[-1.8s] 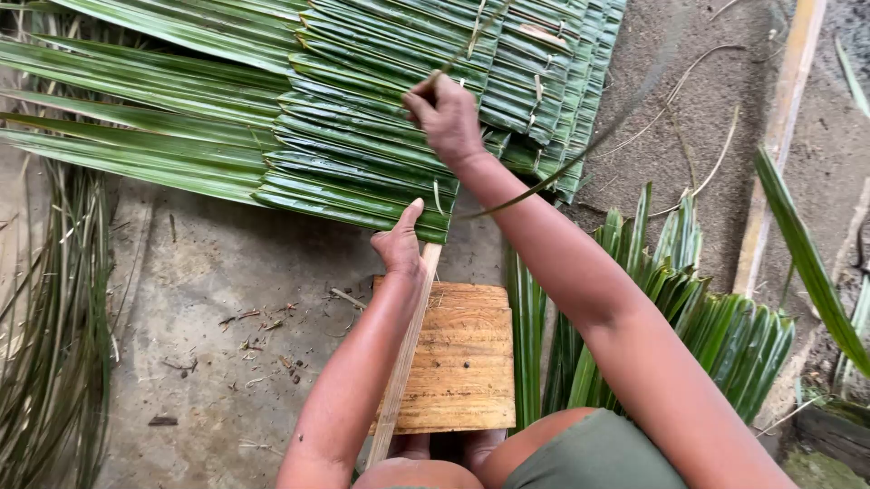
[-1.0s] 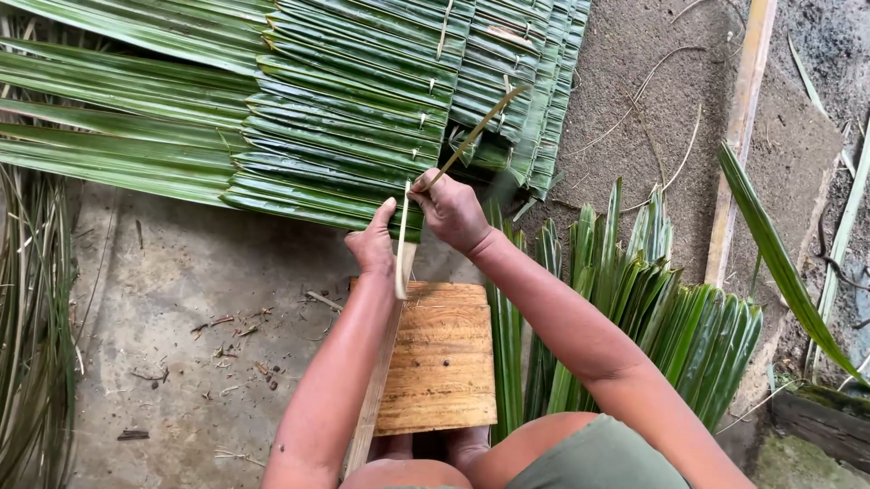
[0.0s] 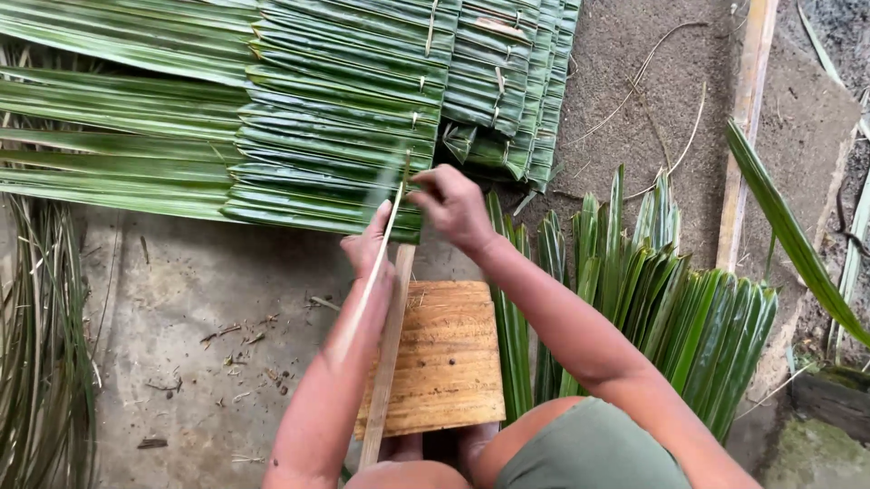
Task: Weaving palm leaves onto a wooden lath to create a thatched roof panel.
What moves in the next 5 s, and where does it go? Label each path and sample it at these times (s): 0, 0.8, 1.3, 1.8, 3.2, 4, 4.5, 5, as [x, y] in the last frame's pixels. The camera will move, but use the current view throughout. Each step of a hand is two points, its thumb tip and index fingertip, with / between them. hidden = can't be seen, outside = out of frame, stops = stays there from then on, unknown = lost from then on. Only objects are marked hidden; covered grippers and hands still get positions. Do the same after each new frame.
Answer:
thin palm stitching strip: [360, 299] [243, 335] [240, 276] [246, 266] [367, 214] [363, 167] [387, 191] [371, 195]
left hand: [392, 205]/[384, 217] [376, 203]/[361, 216] [381, 194]/[362, 203] [383, 201]/[360, 200] [385, 202]/[378, 218] [352, 191]/[341, 213] [349, 190]/[340, 210] [350, 187]/[340, 194]
right hand: [404, 192]/[411, 181] [404, 222]/[410, 233] [391, 215]/[399, 220] [394, 219]/[401, 223] [384, 268]/[388, 268] [370, 111]/[361, 94] [318, 181]/[319, 178] [324, 189]/[336, 183]

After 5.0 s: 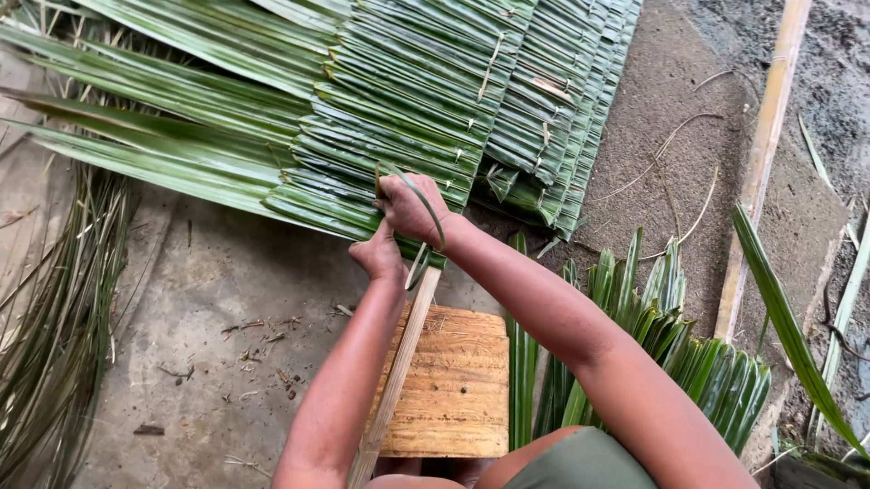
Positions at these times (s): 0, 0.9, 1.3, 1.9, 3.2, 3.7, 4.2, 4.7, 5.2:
thin palm stitching strip: [432, 217] [383, 221] [382, 235] [359, 338] [418, 182] stops
pair of green palm leaves: hidden hidden hidden hidden hidden hidden hidden [632, 420] [638, 400]
single green palm leaf: hidden hidden hidden hidden [535, 372] [592, 378] [593, 401] [593, 401] hidden
left hand: [396, 207]/[385, 212] [441, 224]/[421, 239] [428, 229]/[408, 240] [424, 227]/[407, 232] [405, 254]/[429, 263] [489, 321]/[495, 331] [502, 346]/[505, 353] [501, 349]/[505, 351] [537, 354]/[535, 341]
right hand: [375, 204]/[388, 201] [431, 268]/[431, 273] [429, 286]/[416, 271] [378, 394]/[417, 416] [520, 376]/[542, 366] [598, 392]/[606, 381] [626, 403]/[632, 396] [637, 420]/[659, 417] [634, 386]/[639, 383]

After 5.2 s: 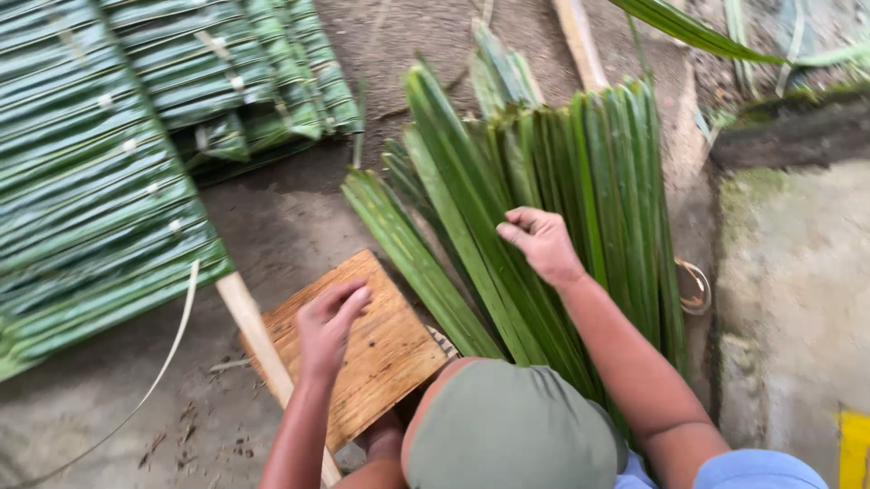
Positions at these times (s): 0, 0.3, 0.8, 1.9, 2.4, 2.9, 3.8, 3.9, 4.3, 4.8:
pair of green palm leaves: [510, 238] [389, 272] [361, 287] [292, 331] [267, 330] [245, 344] [263, 314] [269, 302] [286, 282] [287, 278]
left hand: [369, 292]/[364, 279] [353, 247]/[318, 221] [326, 271]/[307, 241] [221, 379]/[211, 380] [228, 344]/[231, 349] [199, 359]/[200, 360] [189, 344]/[186, 360] [182, 337]/[181, 350] [199, 310]/[195, 316] [198, 308]/[195, 315]
right hand: [499, 228]/[502, 221] [383, 276]/[388, 271] [369, 297]/[356, 270] [268, 359]/[271, 336] [238, 337]/[225, 316] [243, 341]/[234, 322] [259, 325]/[257, 304] [260, 310]/[259, 292] [263, 290]/[262, 274] [265, 284]/[263, 269]

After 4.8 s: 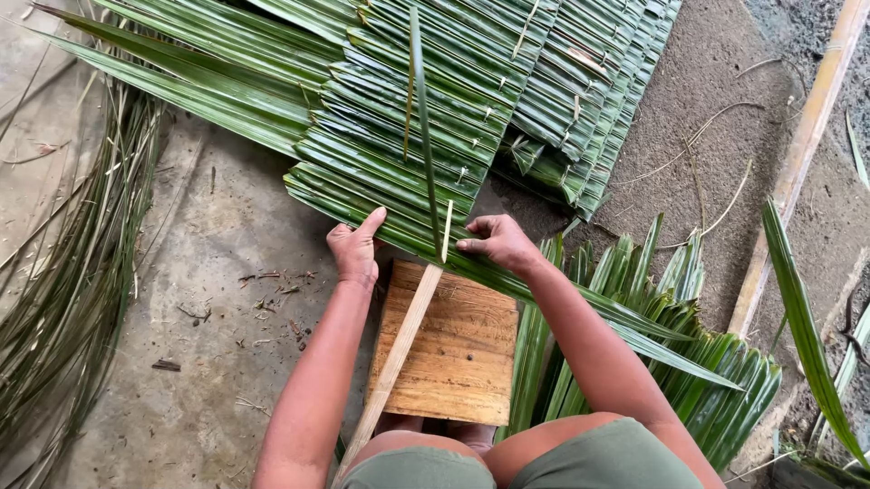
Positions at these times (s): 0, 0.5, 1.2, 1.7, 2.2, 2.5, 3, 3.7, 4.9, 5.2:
pair of green palm leaves: [455, 255] [454, 253] [452, 258] [460, 252] [464, 253] [452, 253] [448, 249] [332, 205] [323, 203] [325, 200]
left hand: [374, 216]/[363, 218] [392, 219]/[380, 228] [435, 225]/[421, 223] [439, 225]/[423, 221] [439, 228]/[423, 223] [434, 227]/[419, 222] [434, 219]/[424, 235] [284, 199]/[252, 192] [430, 204]/[409, 227] [426, 212]/[413, 228]
right hand: [455, 247]/[459, 237] [453, 244]/[460, 236] [456, 242]/[462, 231] [466, 258]/[464, 242] [466, 259]/[470, 246] [444, 237]/[458, 239] [435, 228]/[438, 232] [438, 228]/[439, 231] [437, 226]/[441, 227] [442, 221]/[443, 222]

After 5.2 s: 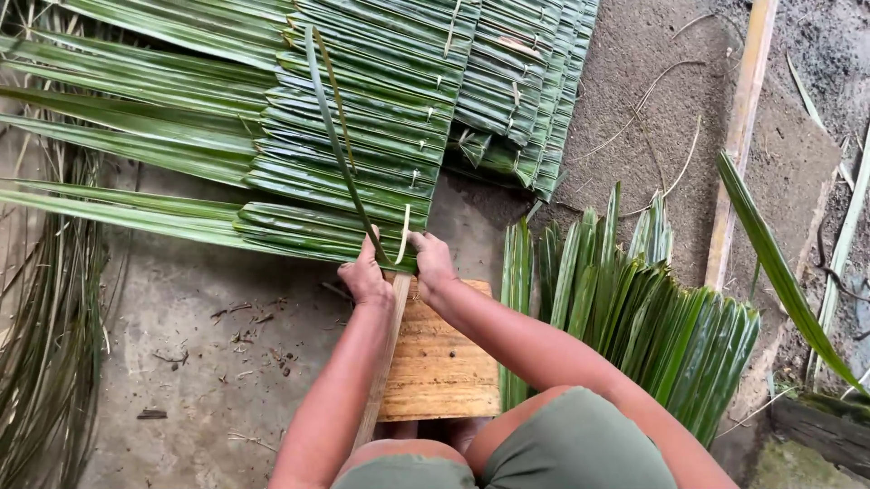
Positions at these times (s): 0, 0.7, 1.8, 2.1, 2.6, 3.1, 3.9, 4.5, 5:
right hand: [401, 230]/[403, 230] [407, 265]/[406, 269] [410, 260]/[408, 237] [416, 250]/[414, 235] [419, 242]/[414, 246] [428, 233]/[421, 240] [425, 234]/[418, 243] [421, 247]/[412, 243] [424, 248]/[419, 237]

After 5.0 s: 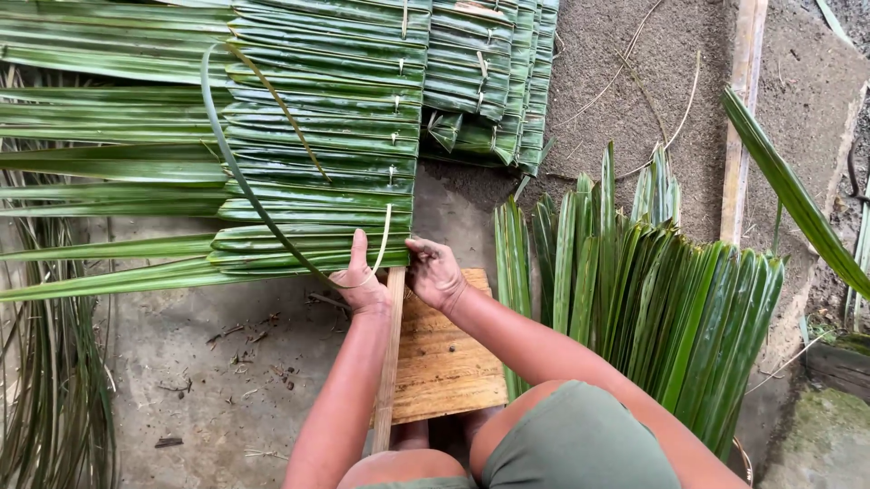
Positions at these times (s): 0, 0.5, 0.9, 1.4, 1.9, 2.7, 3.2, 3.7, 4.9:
left hand: [359, 227]/[353, 241] [359, 213]/[359, 235] [363, 209]/[355, 223] [388, 213]/[365, 226] [389, 220]/[374, 232] [388, 222]/[377, 235] [374, 227]/[362, 238] [372, 222]/[359, 244] [334, 257]/[320, 269]
right hand: [406, 245]/[401, 234] [402, 235]/[400, 239] [408, 228]/[405, 236] [405, 229]/[404, 237] [406, 228]/[402, 221] [399, 225]/[406, 226] [406, 226]/[407, 228] [399, 238]/[396, 247] [391, 262]/[395, 249]

